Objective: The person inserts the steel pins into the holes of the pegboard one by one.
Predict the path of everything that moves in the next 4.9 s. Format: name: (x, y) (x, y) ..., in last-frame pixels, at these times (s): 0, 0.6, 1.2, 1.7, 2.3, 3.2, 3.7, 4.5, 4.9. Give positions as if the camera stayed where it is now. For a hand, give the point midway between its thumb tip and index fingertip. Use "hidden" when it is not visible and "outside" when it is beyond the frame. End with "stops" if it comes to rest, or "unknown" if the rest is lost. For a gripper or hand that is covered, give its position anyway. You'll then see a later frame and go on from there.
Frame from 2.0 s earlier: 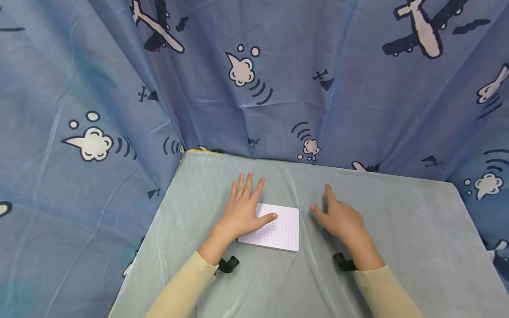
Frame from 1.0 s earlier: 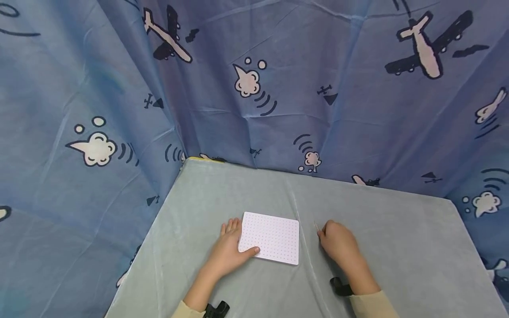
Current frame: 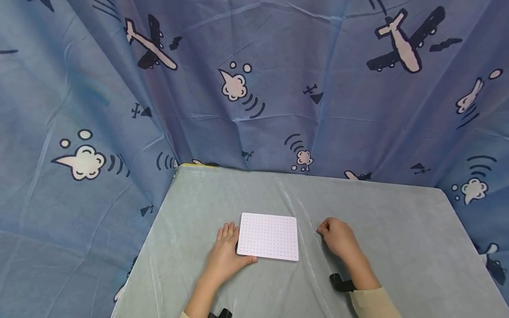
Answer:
thin steel pin: (318, 231) (319, 221) (283, 222) (275, 225) stops
right hand: (328, 230) (328, 217) (292, 219) (285, 223) (284, 225) (283, 226) (304, 221) (329, 225) (330, 232)

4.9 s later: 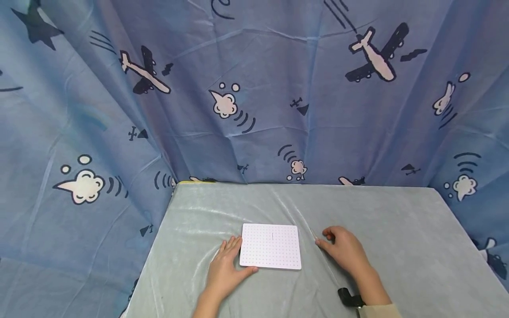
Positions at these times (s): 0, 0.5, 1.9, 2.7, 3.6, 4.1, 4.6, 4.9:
thin steel pin: hidden hidden (320, 238) (313, 232) (282, 236) (277, 240) stops
right hand: (327, 238) (329, 241) (330, 241) (323, 233) (290, 232) (285, 236) stops

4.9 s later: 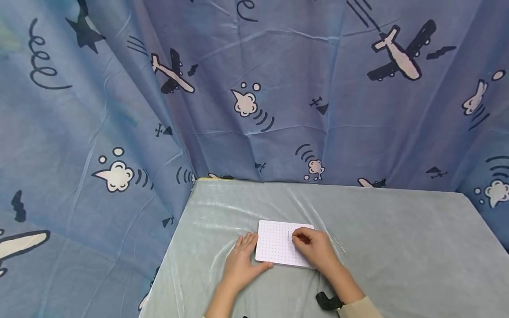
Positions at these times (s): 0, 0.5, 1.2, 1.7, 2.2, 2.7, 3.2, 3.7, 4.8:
right hand: (301, 238) (300, 240) (303, 239) (335, 236) (346, 237) (352, 243) (352, 246) stops

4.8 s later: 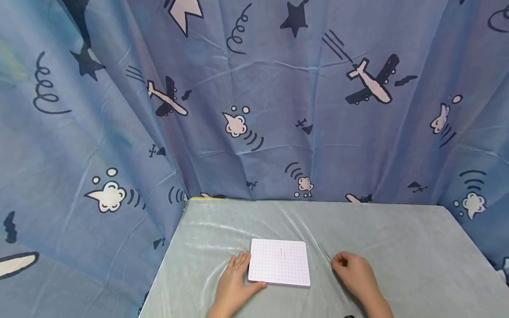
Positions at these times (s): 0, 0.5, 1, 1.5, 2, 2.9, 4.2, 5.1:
thin steel pin: (332, 261) (332, 260) (323, 254) (302, 254) (290, 260) (288, 259) stops
right hand: (342, 263) (343, 259) (333, 253) (312, 251) (300, 257) (297, 259) (301, 258) (328, 250)

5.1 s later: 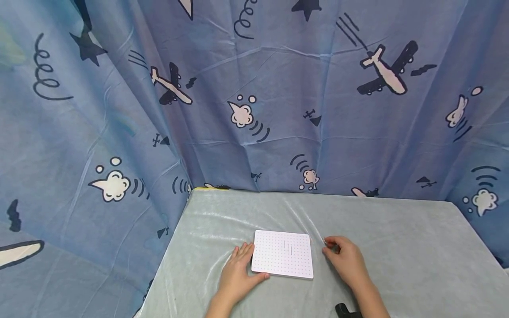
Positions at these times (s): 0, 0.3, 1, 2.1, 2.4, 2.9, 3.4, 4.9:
thin steel pin: hidden hidden hidden (330, 250) (330, 250) (329, 250) (333, 249) (299, 252)
right hand: (332, 244) (335, 246) (338, 249) (341, 251) (341, 253) (342, 253) (343, 249) (307, 249)

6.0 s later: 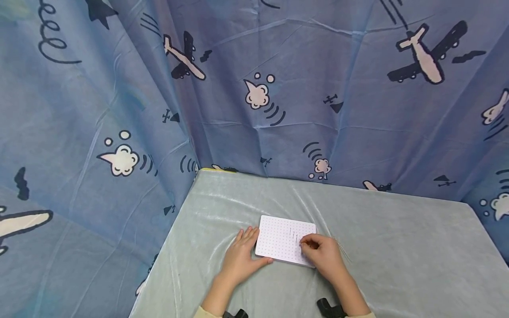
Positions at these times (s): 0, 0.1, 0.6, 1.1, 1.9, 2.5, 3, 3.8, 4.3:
right hand: (310, 245) (310, 245) (309, 246) (309, 246) (341, 240) (350, 246) stops

